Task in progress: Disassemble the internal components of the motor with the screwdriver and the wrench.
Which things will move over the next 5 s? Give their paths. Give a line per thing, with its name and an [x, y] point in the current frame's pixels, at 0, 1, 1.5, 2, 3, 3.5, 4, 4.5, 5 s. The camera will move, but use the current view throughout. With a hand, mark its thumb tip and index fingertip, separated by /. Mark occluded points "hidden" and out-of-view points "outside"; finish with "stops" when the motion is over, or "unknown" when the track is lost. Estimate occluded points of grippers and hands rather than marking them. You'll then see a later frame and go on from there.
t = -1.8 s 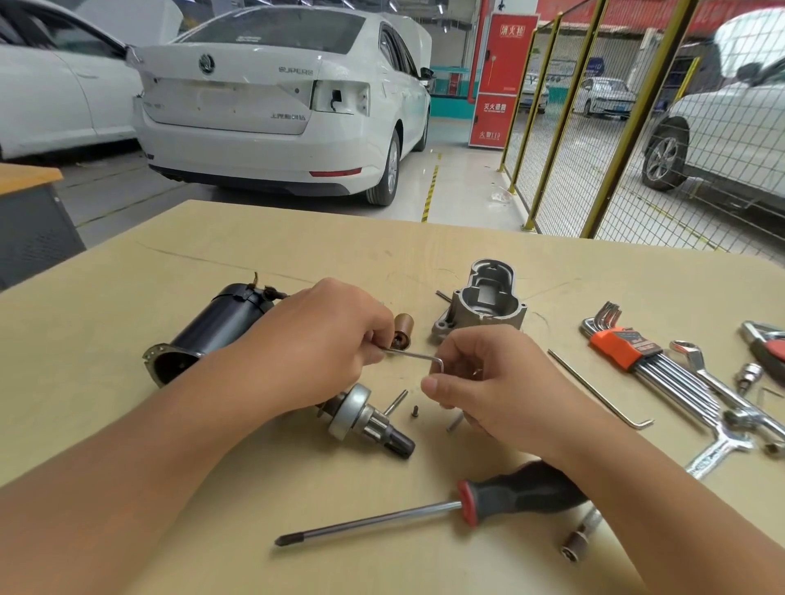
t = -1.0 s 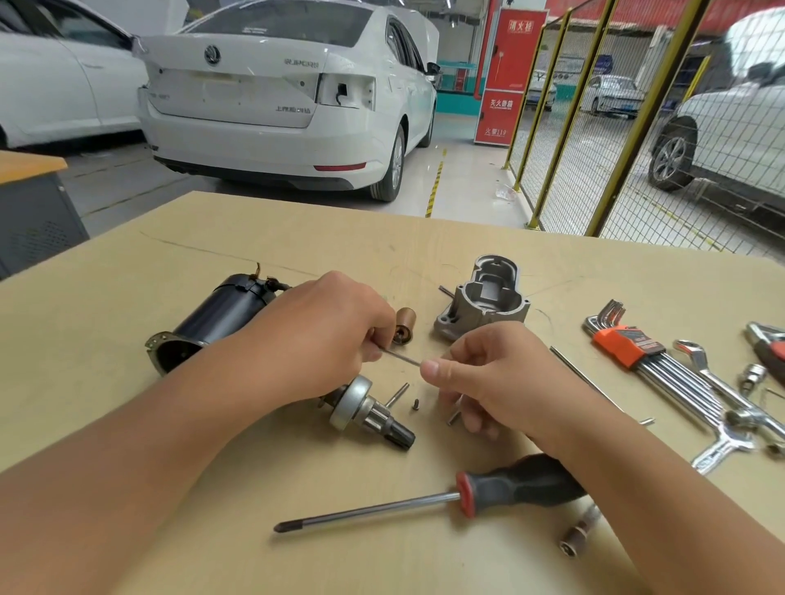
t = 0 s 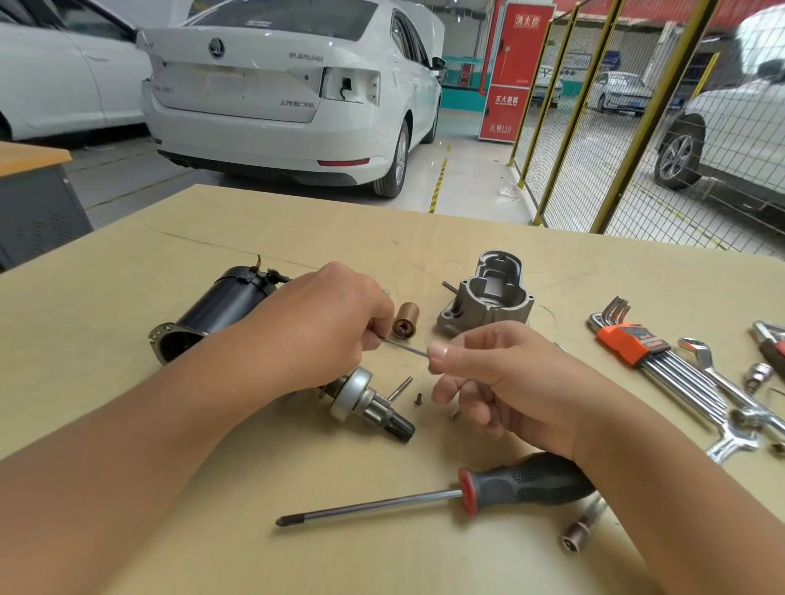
small silver hex key: [411, 350] [392, 367] [384, 386] [424, 356] [389, 341] stops
pinion drive shaft assembly with metal plate: [351, 394] [347, 393] [348, 397] [368, 399] [380, 399] [378, 399] [376, 397] [372, 406] [370, 405]
black solenoid with copper terminals: hidden [315, 309] [327, 319] [328, 323] [333, 323] [330, 320] [328, 319] [330, 323] [337, 321]
black cylindrical motor body: [216, 313] [203, 352] [220, 364] [216, 363] [217, 362] [216, 363] [217, 362] [219, 365] [218, 357]
red and black screwdriver: [469, 491] [469, 491] [469, 491] [469, 491] [439, 474] stops
long silver bolt: [400, 389] [400, 389] [385, 399] [388, 368] stops
left hand: [378, 332]/[384, 338] [298, 337]/[353, 297] [275, 315]/[375, 305] [297, 327]/[370, 322] [302, 328]/[372, 320] [307, 330]/[371, 318] [292, 325]/[372, 322] [305, 333]/[380, 318] [322, 305]/[380, 321]
right hand: [424, 353]/[434, 376] [427, 356]/[421, 373] [383, 385]/[399, 378] [456, 358]/[460, 362] [422, 342]/[412, 351] [425, 337]/[419, 350] [421, 341]/[413, 350] [415, 342]/[415, 350] [409, 347]/[426, 348]

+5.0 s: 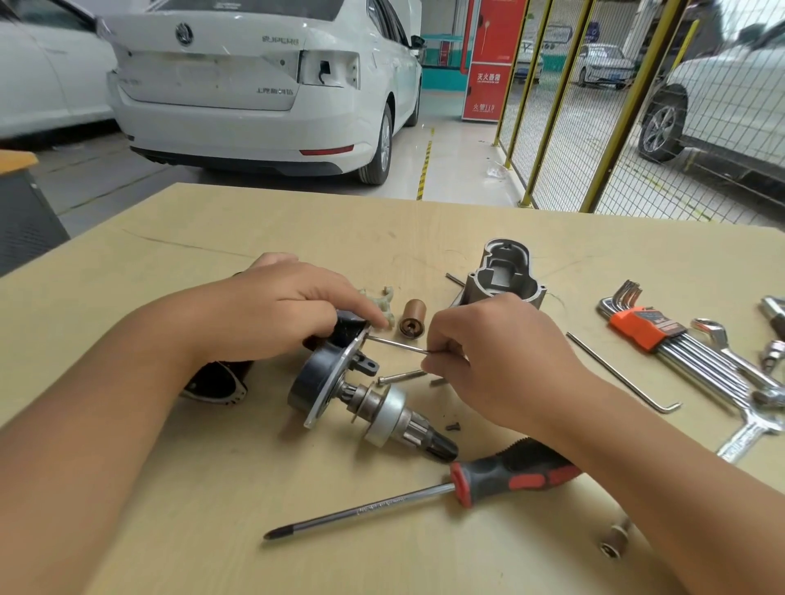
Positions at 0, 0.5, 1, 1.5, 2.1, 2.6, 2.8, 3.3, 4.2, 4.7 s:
pinion drive shaft assembly with metal plate: [385, 416] [386, 418] [391, 421] [400, 422] [423, 418] [421, 422] [418, 424] [416, 424] [413, 433] [407, 447]
black solenoid with copper terminals: [343, 328] [343, 325] [337, 327] [349, 329] [362, 333] [359, 336] [360, 337] [357, 334] [369, 306] [367, 317]
black cylindrical motor body: [218, 378] [216, 379] [214, 379] [223, 382] [225, 301] [236, 291] [224, 393] [224, 395] hidden hidden
red and black screwdriver: [460, 485] [460, 485] [460, 485] [460, 485] [460, 485] [460, 485] [460, 485] [460, 485] [475, 506] [483, 519]
left hand: [326, 312]/[389, 325] [341, 329]/[382, 314] [337, 335]/[377, 310] [343, 336]/[376, 307] [357, 327]/[376, 303] [362, 321]/[382, 308] [359, 325]/[382, 312] [360, 326]/[385, 311] [364, 317]/[390, 272] [371, 332]/[393, 295]
right hand: [421, 349]/[439, 349] [426, 344]/[421, 351] [399, 345]/[407, 344] [407, 352]/[420, 356] [405, 338]/[411, 349] [409, 343]/[399, 352] [403, 343]/[400, 351] [395, 341]/[400, 358] [411, 348]/[427, 348] [397, 341]/[401, 335]

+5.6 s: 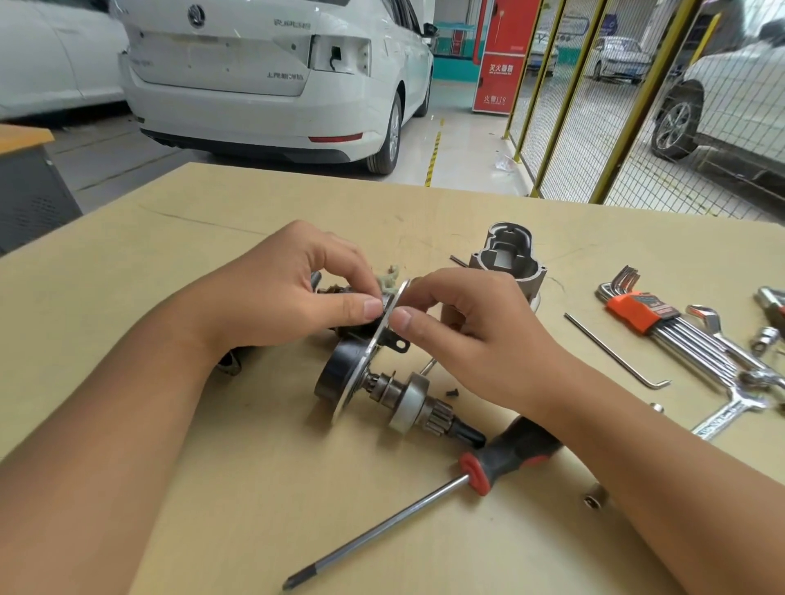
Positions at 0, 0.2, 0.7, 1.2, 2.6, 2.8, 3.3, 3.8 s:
small silver hex key: hidden hidden hidden hidden [460, 325] [461, 327] [474, 324] [533, 355]
black solenoid with copper terminals: [359, 321] [358, 321] [356, 318] [366, 305] [321, 313] stops
black cylindrical motor body: hidden hidden hidden [233, 363] [209, 332] [216, 324] [222, 325] [219, 329]
left hand: [381, 307]/[383, 310] [379, 312]/[388, 315] [384, 310]/[393, 310] [380, 311]/[388, 282] [279, 313]/[299, 263] [301, 301]/[316, 264] [319, 309]/[331, 263] [316, 269]/[334, 265]
right hand: [392, 303]/[389, 312] [392, 309]/[394, 318] [399, 316]/[400, 326] [474, 353]/[480, 347] [487, 316]/[460, 310] [483, 308]/[461, 297] [493, 327]/[468, 306] [523, 276]/[521, 268]

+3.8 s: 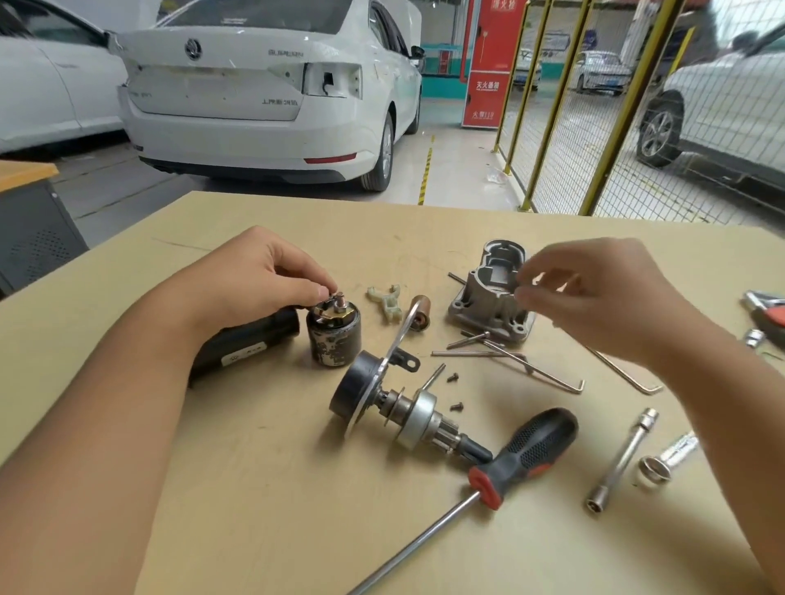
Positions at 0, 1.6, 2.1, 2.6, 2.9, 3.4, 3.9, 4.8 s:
silver combination wrench: [681, 450] [774, 446] [663, 386] [527, 313] [431, 261] [410, 295] [402, 304] [393, 298]
left hand: [323, 293]/[341, 289] [313, 298]/[313, 311] unknown
right hand: [520, 293]/[518, 285] [780, 485]/[779, 451] unknown

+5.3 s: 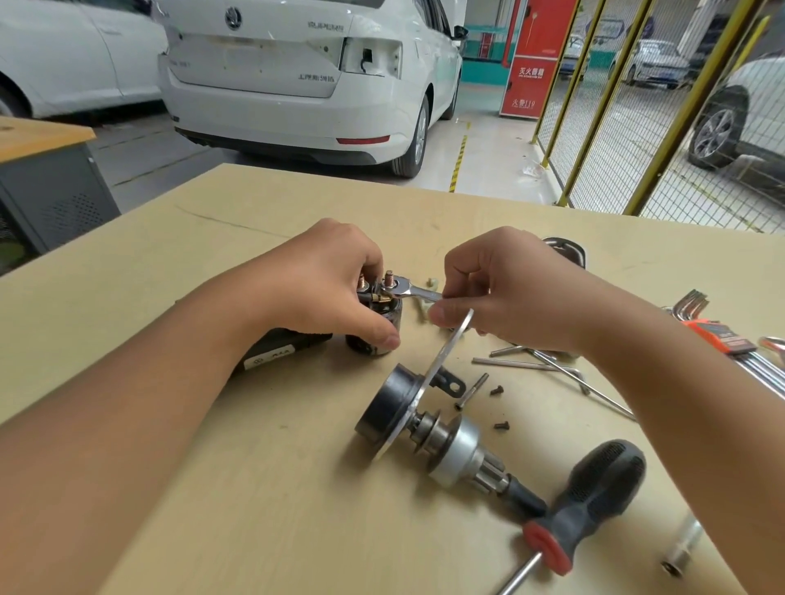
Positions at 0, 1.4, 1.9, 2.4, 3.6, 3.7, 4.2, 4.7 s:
black solenoid with copper terminals: [374, 323] [383, 336] [383, 335] [382, 339] [383, 336] [384, 336] [384, 339] [390, 338]
red and black screwdriver: [547, 546] [547, 546] [547, 546] [547, 546] [547, 546] [547, 546] [547, 546] [586, 523]
silver combination wrench: [435, 297] [408, 311] [443, 244] [449, 252] [435, 272] stops
left hand: [405, 342]/[377, 297] [394, 367]/[377, 327] [404, 327]/[418, 294] [390, 305]/[402, 308] [393, 299]/[401, 304] [393, 301]/[400, 308] [388, 304]/[400, 310] [394, 309]/[403, 317]
right hand: [427, 316]/[458, 310] [407, 300]/[461, 323] [426, 252]/[460, 282] [427, 259]/[444, 286] [427, 301]/[412, 294] stops

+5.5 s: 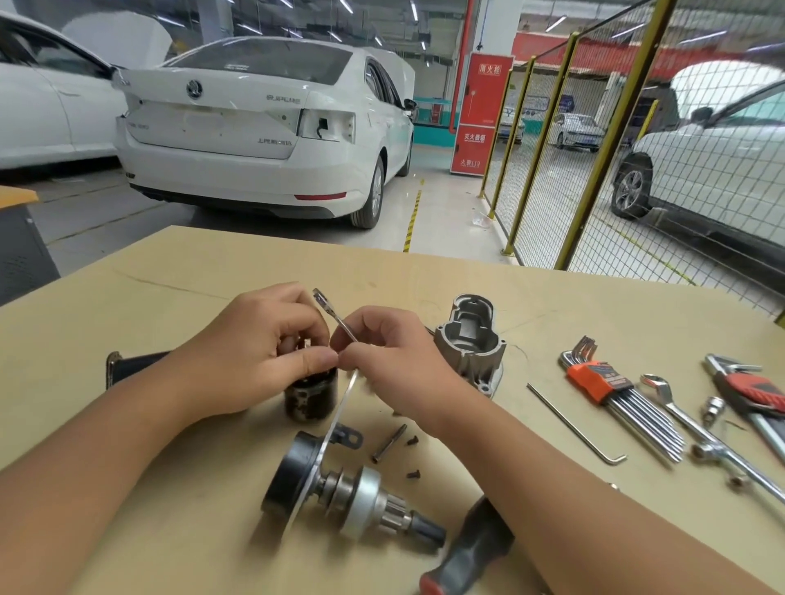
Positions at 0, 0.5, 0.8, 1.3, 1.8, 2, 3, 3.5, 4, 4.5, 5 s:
left hand: [339, 360]/[319, 360] [329, 361]/[317, 361] [318, 362]/[329, 365] [325, 365]/[325, 363] [324, 361]/[320, 362] [326, 359]/[334, 360] [330, 363]/[324, 346] [315, 374]/[331, 372] [310, 376]/[333, 372] [307, 372]/[324, 365] [307, 391]/[312, 350]

